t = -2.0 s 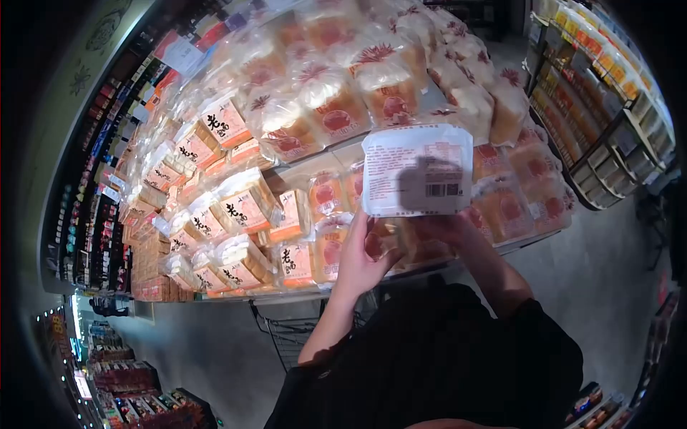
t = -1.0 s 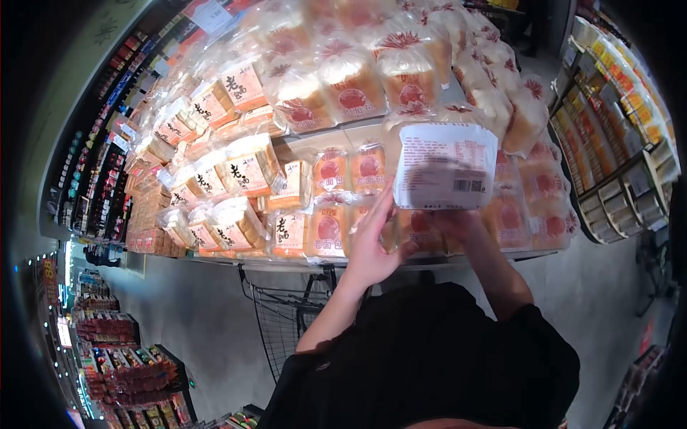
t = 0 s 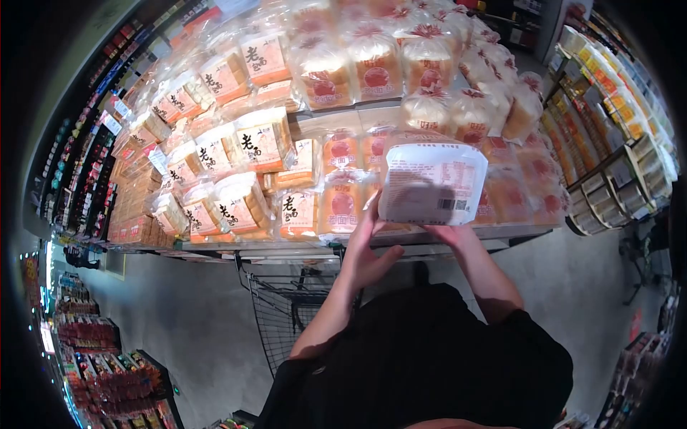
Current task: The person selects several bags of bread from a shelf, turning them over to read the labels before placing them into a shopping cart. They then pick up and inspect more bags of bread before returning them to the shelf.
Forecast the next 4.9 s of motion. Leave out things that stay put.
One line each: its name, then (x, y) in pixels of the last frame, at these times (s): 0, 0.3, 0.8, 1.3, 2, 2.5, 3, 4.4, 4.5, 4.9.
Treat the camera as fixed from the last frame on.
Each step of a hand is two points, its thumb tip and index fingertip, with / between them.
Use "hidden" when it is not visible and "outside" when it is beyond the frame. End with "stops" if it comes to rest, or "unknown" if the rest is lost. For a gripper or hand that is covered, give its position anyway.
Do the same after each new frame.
clear bag of bread with red logo: (433, 180) (442, 197) (452, 199) (387, 249) (289, 338) (274, 320) (292, 308) (312, 310) hidden hidden
clear bag of bread with red logo: (427, 114) (427, 114) (427, 114) (427, 114) (427, 114) (427, 114) (427, 114) (427, 114) (427, 114) (419, 126)
left hand: (402, 248)/(378, 194) (410, 256)/(387, 204) (422, 256)/(407, 205) (328, 233)/(332, 221) (252, 333)/(254, 323) (274, 320)/(273, 319) (285, 305)/(285, 302) (298, 258)/(294, 254) (319, 230)/(315, 225) (425, 121)/(413, 97)
right hand: (445, 184)/(423, 181) (456, 198)/(438, 193) (470, 200)/(453, 194) (403, 233)/(386, 229) (299, 300)/(293, 306) (344, 292)/(346, 287) (385, 293)/(387, 287) (397, 277)/(401, 269) (401, 271)/(402, 262) (435, 244)/(433, 234)

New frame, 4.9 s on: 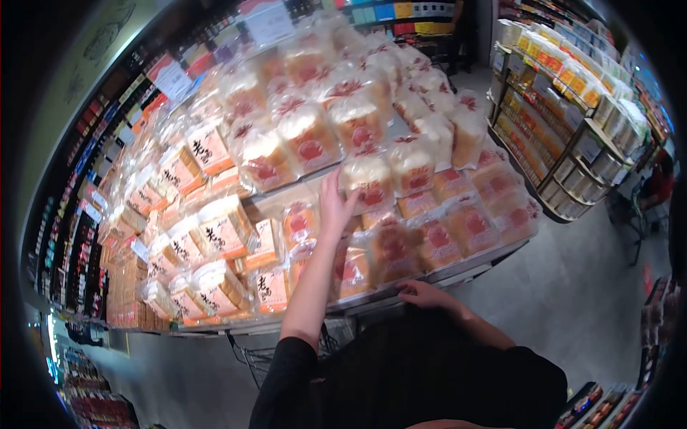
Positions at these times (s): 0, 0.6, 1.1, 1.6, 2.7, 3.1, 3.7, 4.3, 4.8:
clear bag of bread with red logo: (366, 182) (367, 187) (381, 261) (367, 298) (367, 251) (384, 232) (385, 239) (384, 244) (380, 273)
left hand: (358, 187)/(341, 168) (354, 161)/(353, 159) (350, 198)/(350, 195) (352, 318)/(363, 308) (312, 269)/(341, 260) (324, 247)/(349, 241) (328, 255)/(351, 248) (331, 263)/(353, 255) (342, 312)/(329, 274)
right hand: (400, 299)/(398, 288) (429, 246)/(424, 234) (391, 248)/(368, 245) (362, 286)/(352, 276) (376, 219)/(348, 226) (392, 221)/(375, 220) (398, 224)/(377, 223) (395, 230)/(374, 231) (372, 256)/(354, 263)

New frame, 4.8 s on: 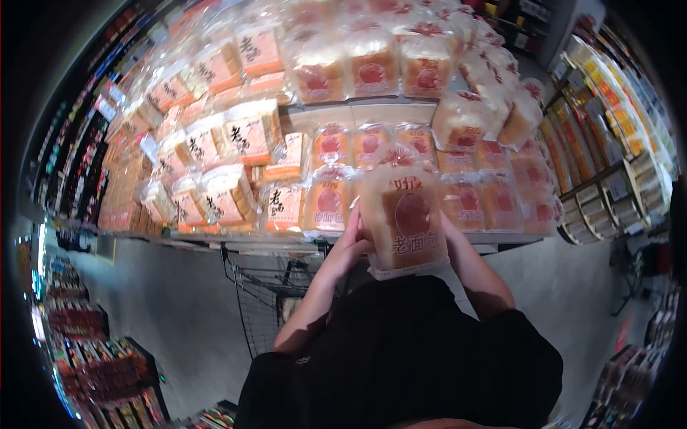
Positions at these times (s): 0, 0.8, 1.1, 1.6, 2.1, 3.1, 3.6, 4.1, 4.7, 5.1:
clear bag of bread with red logo: (404, 217) (282, 314) (251, 315) (254, 306) (268, 304) (268, 302) (268, 303) (276, 305) stops
clear bag of bread with red logo: (460, 122) (460, 122) (460, 122) (460, 122) (460, 122) (460, 122) (460, 122) (460, 122) (457, 127) (443, 141)
left hand: (370, 242)/(365, 199) (245, 304)/(246, 295) (237, 317)/(236, 313) (238, 303)/(236, 304) (273, 306)/(261, 301) (280, 305)/(270, 305) (275, 300)/(275, 301) (305, 273)/(301, 269) (376, 214)/(375, 210) (394, 176)/(389, 168)
right hand: (414, 193)/(391, 196) (286, 289)/(283, 278) (304, 292)/(303, 279) (333, 282)/(335, 274) (337, 284)/(339, 280) (360, 282)/(362, 281) (361, 264)/(362, 261) (466, 165)/(466, 161) (478, 122)/(483, 117) (472, 131)/(478, 128)

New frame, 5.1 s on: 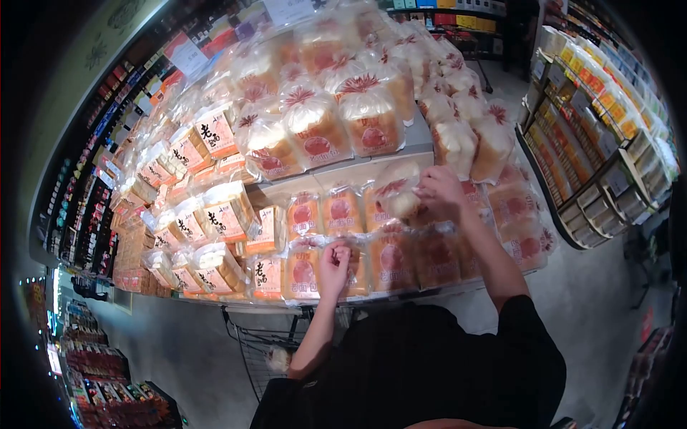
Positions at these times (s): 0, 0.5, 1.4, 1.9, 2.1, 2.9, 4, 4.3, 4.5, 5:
clear bag of bread with red logo: (399, 202) (394, 245) (339, 231) (347, 228) (350, 227) (346, 223) (363, 214) (367, 214) (367, 217) (361, 225)
left hand: (349, 251)/(344, 242) (365, 253)/(376, 249) (284, 238)/(324, 236) (284, 234)/(330, 232) (287, 232)/(334, 233) (305, 227)/(343, 233) (324, 219)/(361, 225) (327, 218)/(366, 223) (328, 222)/(365, 226) (318, 233)/(358, 237)
right hand: (420, 191)/(425, 187) (392, 202)/(398, 197) (366, 202)/(339, 208) (373, 202)/(345, 206) (375, 201)/(347, 204) (380, 194)/(349, 200) (391, 179)/(363, 187) (395, 176)/(366, 186) (391, 181)/(365, 190) (381, 192)/(359, 197)

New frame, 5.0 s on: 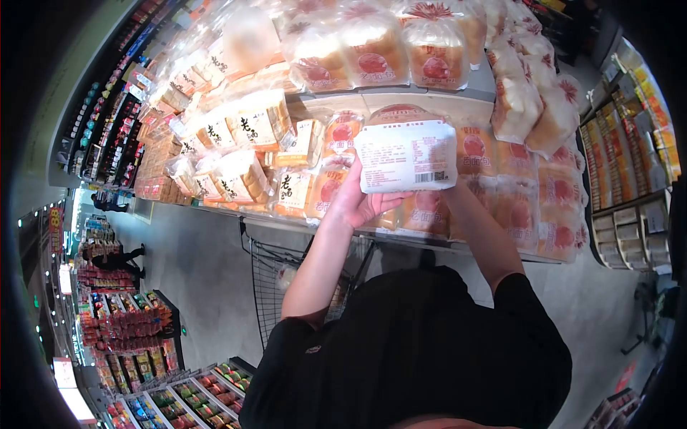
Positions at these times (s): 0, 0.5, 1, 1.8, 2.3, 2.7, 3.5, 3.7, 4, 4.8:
clear bag of bread with red logo: (407, 153) (340, 180) (263, 283) (285, 325) (313, 320) (316, 318) (316, 318) (316, 318) hidden hidden
left hand: (359, 151)/(402, 165) (299, 231)/(322, 200) (217, 289)/(227, 266) (285, 325)/(283, 323) (319, 325)/(317, 321) (289, 316)/(290, 312) (154, 377)/(169, 397) (155, 368)/(176, 389) (166, 341)/(195, 358) (364, 166)/(381, 187)
right hand: (436, 124)/(410, 124) (383, 180)/(365, 176) (283, 277)/(280, 266) (310, 312)/(299, 298) (325, 314)/(316, 294) (330, 308)/(324, 284) (443, 309)/(463, 301) (453, 300)/(457, 297) (524, 210)/(518, 213) (571, 108)/(576, 111)

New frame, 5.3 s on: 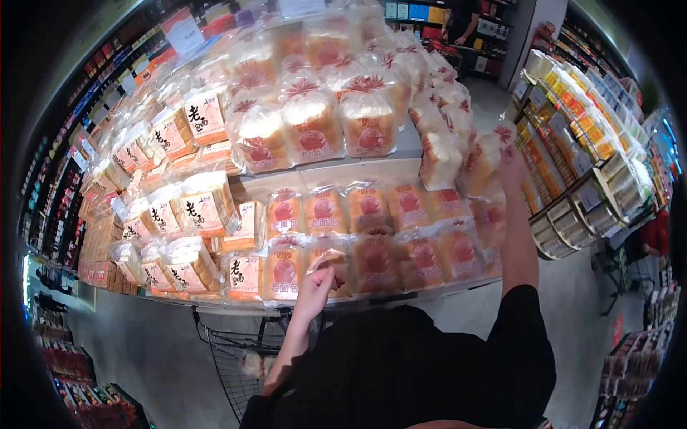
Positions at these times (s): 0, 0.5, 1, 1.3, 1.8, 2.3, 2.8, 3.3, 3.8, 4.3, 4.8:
clear bag of bread with red logo: (486, 165) (477, 216) (400, 266) (391, 264) (407, 259) (384, 254) (382, 266) (393, 263) (399, 249) (400, 246) (405, 244)
left hand: (335, 272)/(338, 280) (326, 258)/(339, 249) (355, 267)/(383, 269) (344, 262)/(371, 269) (353, 282)/(372, 267) (350, 295)/(338, 259) (359, 312)/(346, 268) (369, 318)/(342, 253) (374, 302)/(346, 232) (372, 297)/(349, 232) (386, 304)/(357, 228)
right hand: (503, 149)/(507, 151) (525, 187)/(525, 177) (452, 228)/(455, 215) (440, 280)/(460, 223) (436, 261)/(427, 244) (419, 269)/(415, 249) (409, 285)/(414, 256) (423, 272)/(416, 249) (432, 263)/(416, 246) (433, 261)/(416, 243) (438, 258)/(423, 238)

